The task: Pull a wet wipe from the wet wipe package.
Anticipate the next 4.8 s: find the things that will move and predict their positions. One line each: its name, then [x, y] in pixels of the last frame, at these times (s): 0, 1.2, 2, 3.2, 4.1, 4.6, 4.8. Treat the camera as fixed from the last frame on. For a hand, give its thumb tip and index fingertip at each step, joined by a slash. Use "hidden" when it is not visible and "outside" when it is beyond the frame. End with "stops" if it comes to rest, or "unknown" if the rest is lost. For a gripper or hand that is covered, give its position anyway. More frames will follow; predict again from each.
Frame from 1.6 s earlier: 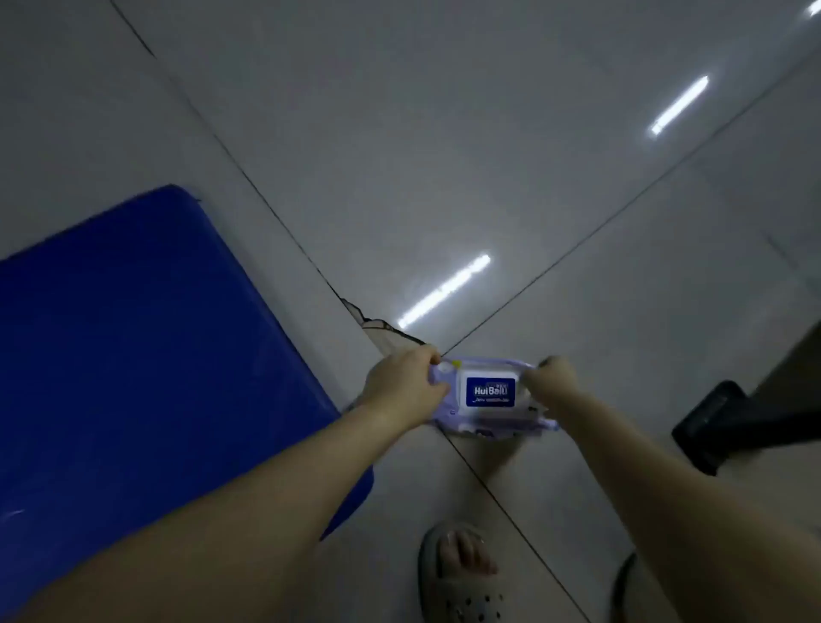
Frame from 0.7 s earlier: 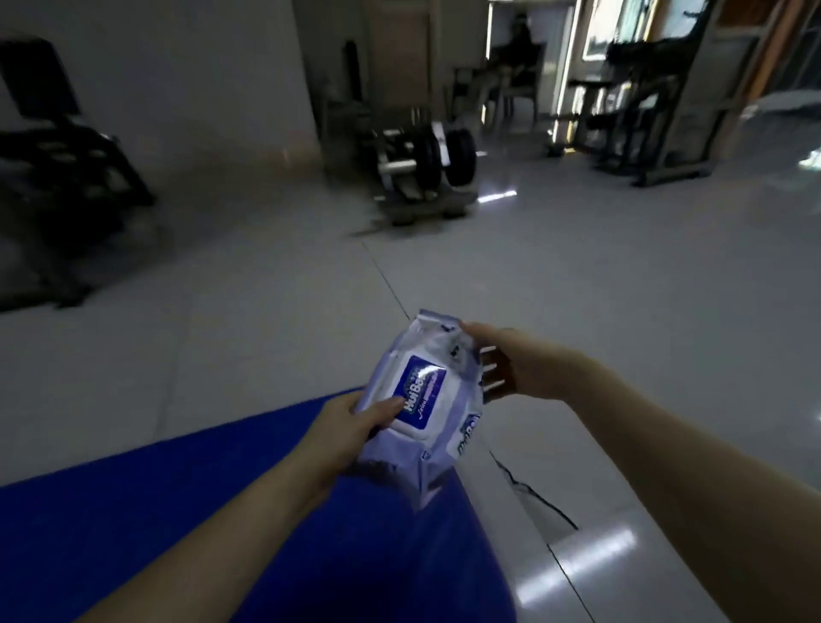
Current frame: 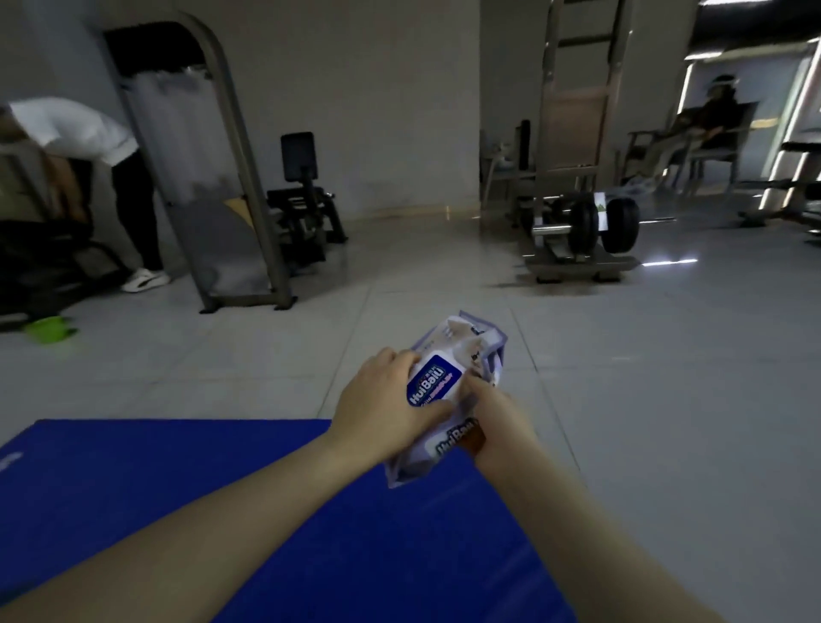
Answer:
purple wet wipe package: [445, 389] [436, 451] [450, 448] [440, 432] [443, 441] [433, 450] [433, 455]
left hand: [459, 401]/[422, 359] [426, 435]/[425, 427] [408, 457]/[414, 459] [422, 429]/[424, 428] [418, 439]/[413, 453] [409, 428]/[404, 444] [405, 429]/[402, 440]
right hand: [451, 387]/[445, 382] [455, 420]/[441, 410] [470, 418]/[456, 409] [453, 419]/[445, 419] [455, 422]/[451, 423] [454, 424]/[438, 437] [456, 429]/[445, 445]

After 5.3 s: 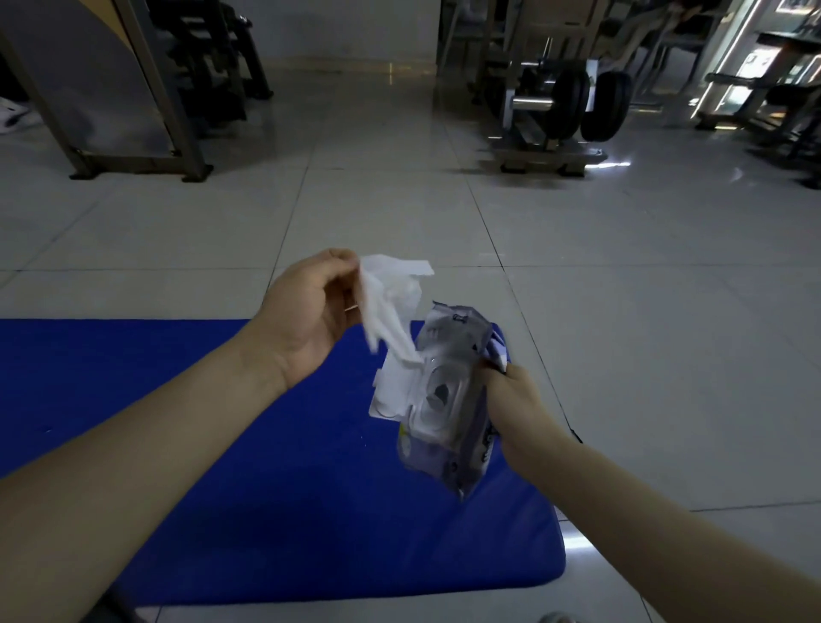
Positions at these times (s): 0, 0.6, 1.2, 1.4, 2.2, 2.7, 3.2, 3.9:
purple wet wipe package: [449, 396] [438, 391] [446, 387] [449, 393] [450, 377] [543, 316] [771, 501] outside
white wet wipe: [389, 298] [373, 377] [358, 450] [357, 447] [347, 430] [448, 358] [759, 462] [766, 487]
left hand: [358, 262]/[365, 269] [435, 378]/[420, 385] [434, 355]/[401, 394] [442, 356]/[395, 391] [443, 371]/[400, 356] [502, 294]/[486, 295] [780, 404]/[779, 405] [780, 448]/[778, 447]
right hand: [478, 374]/[460, 382] [447, 351]/[434, 355] [441, 367]/[443, 354] [450, 370]/[449, 361] [470, 331]/[462, 340] [553, 309]/[567, 294] outside outside

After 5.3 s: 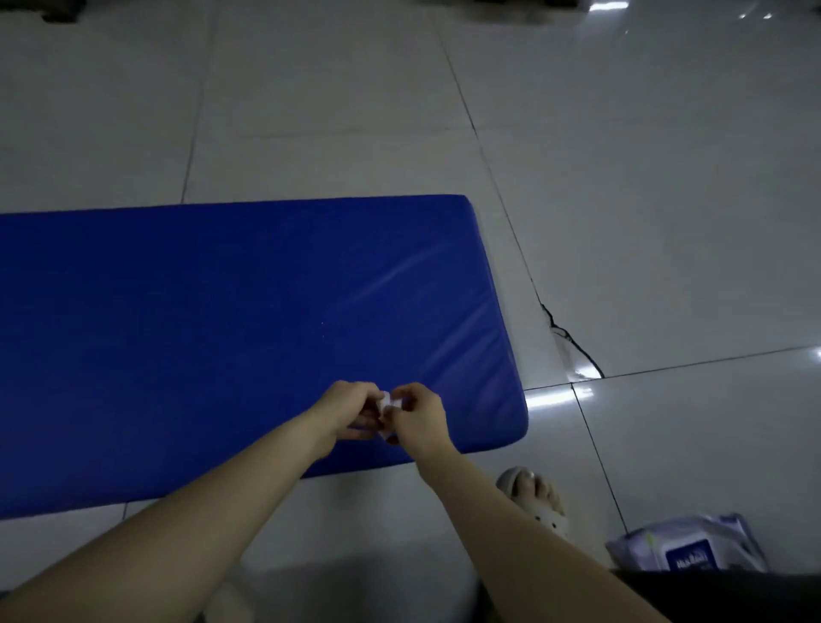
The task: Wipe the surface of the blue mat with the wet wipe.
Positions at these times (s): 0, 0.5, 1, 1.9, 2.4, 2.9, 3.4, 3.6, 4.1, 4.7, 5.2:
white wet wipe: [387, 410] [496, 411] [452, 422] [405, 403] [510, 378] [439, 369] [501, 365] [503, 366] [512, 402] [504, 440] [407, 429]
blue gym mat: [237, 340] [237, 340] [237, 340] [237, 340] [237, 340] [237, 340] [237, 340] [279, 326] [220, 397] [280, 392] [280, 392]
left hand: [380, 399]/[388, 409] [356, 465]/[333, 440] [353, 457]/[333, 429] [353, 456]/[335, 423] [353, 456]/[334, 424] [353, 458]/[337, 420] [354, 458]/[336, 424] [352, 458]/[334, 426] [344, 486]/[325, 475] [345, 478]/[311, 436] [348, 478]/[310, 433]
right hand: [384, 398]/[389, 402] [497, 397]/[502, 414] [454, 423]/[459, 422] [405, 395]/[414, 404] [515, 375]/[521, 381] [439, 361]/[451, 371] [504, 362]/[511, 364] [507, 359]/[515, 359] [512, 404]/[522, 396] [509, 430]/[511, 447] [409, 426]/[418, 431]

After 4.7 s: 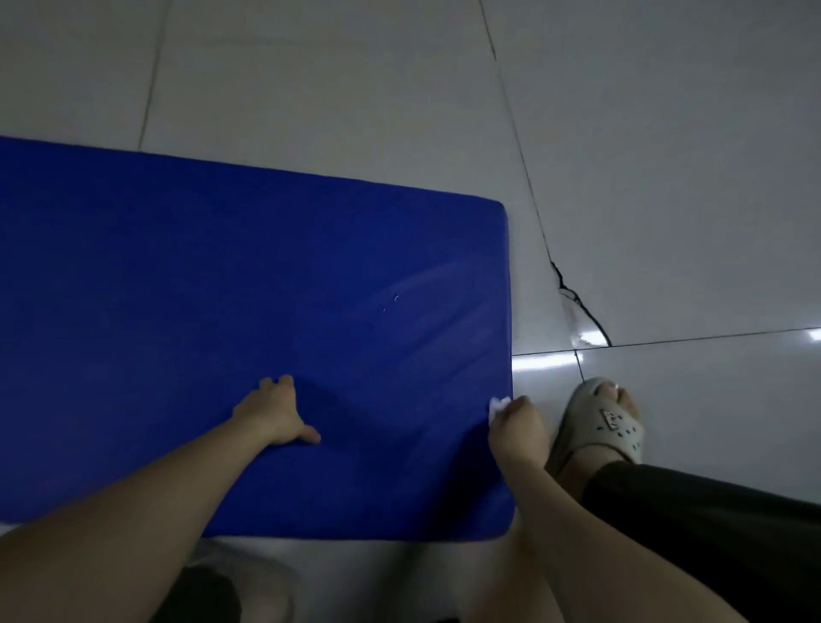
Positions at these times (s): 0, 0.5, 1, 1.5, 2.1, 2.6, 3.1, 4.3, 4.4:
white wet wipe: [498, 407] [393, 389] [431, 368] [486, 368] [371, 341] [485, 338] [427, 319] [501, 303] [477, 290]
left hand: [322, 437]/[287, 390] [325, 437]/[286, 387] [324, 438]/[285, 389] [322, 437]/[286, 388] [336, 387]/[312, 292] stops
right hand: [504, 397]/[504, 415] [395, 386]/[404, 392] [430, 366]/[439, 371] [485, 364]/[495, 373] [375, 336]/[384, 341] [488, 330]/[493, 341] [427, 315]/[438, 323] [506, 301]/[509, 311] [481, 289]/[487, 297]

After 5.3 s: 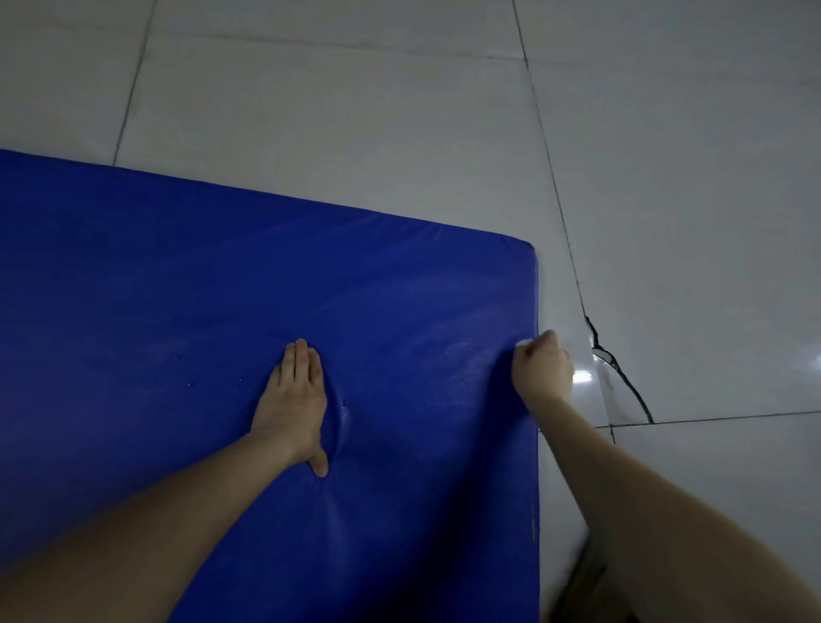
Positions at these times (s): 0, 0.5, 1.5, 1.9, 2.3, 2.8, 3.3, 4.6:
white wet wipe: [523, 344] [425, 328] [429, 300] [512, 300] [400, 279] [514, 277] [452, 259] [507, 240]
left hand: [332, 471]/[309, 346] [331, 471]/[311, 345] [327, 393]/[323, 279] stops
right hand: [529, 344]/[532, 353] [431, 322]/[440, 328] [432, 293]/[441, 300] [516, 302]/[519, 306] [407, 273]/[415, 278] [517, 279]/[523, 285] [461, 267]/[465, 264] [513, 239]/[519, 245]

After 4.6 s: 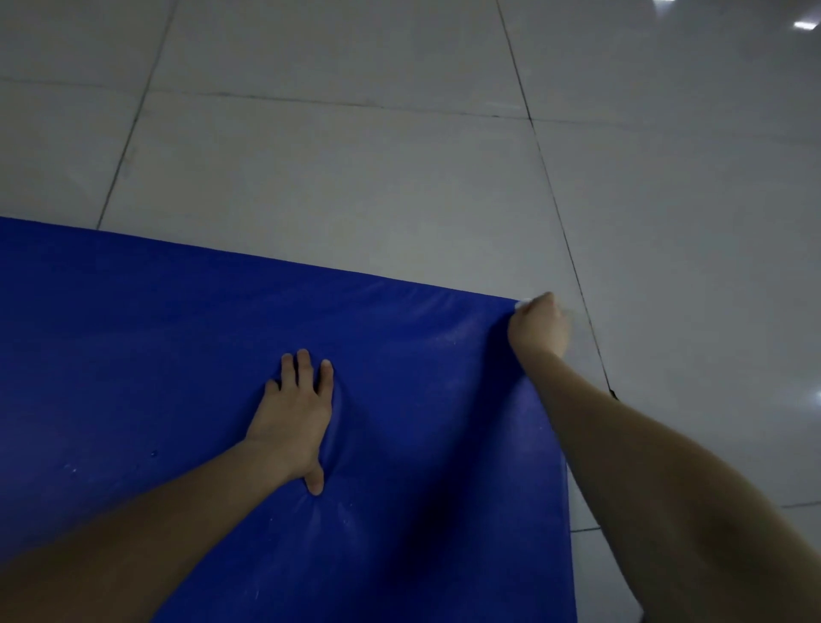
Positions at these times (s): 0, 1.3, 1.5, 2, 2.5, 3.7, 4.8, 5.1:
white wet wipe: [521, 306] [460, 322] [460, 322] [380, 305] [302, 288] [414, 332] [445, 385] [316, 355]
left hand: [327, 491]/[326, 355] [326, 481]/[319, 363] [430, 351]/[424, 344] [436, 305]/[441, 292] [295, 280]/[281, 284] [398, 331]/[398, 331] [425, 389]/[427, 387] [303, 356]/[304, 358]
right hand: [528, 306]/[534, 311] [457, 384]/[488, 366] [456, 382]/[480, 368] [457, 379]/[483, 365] [454, 379]/[491, 363] [455, 378]/[490, 371] [418, 464]/[465, 414] [417, 464]/[464, 414]

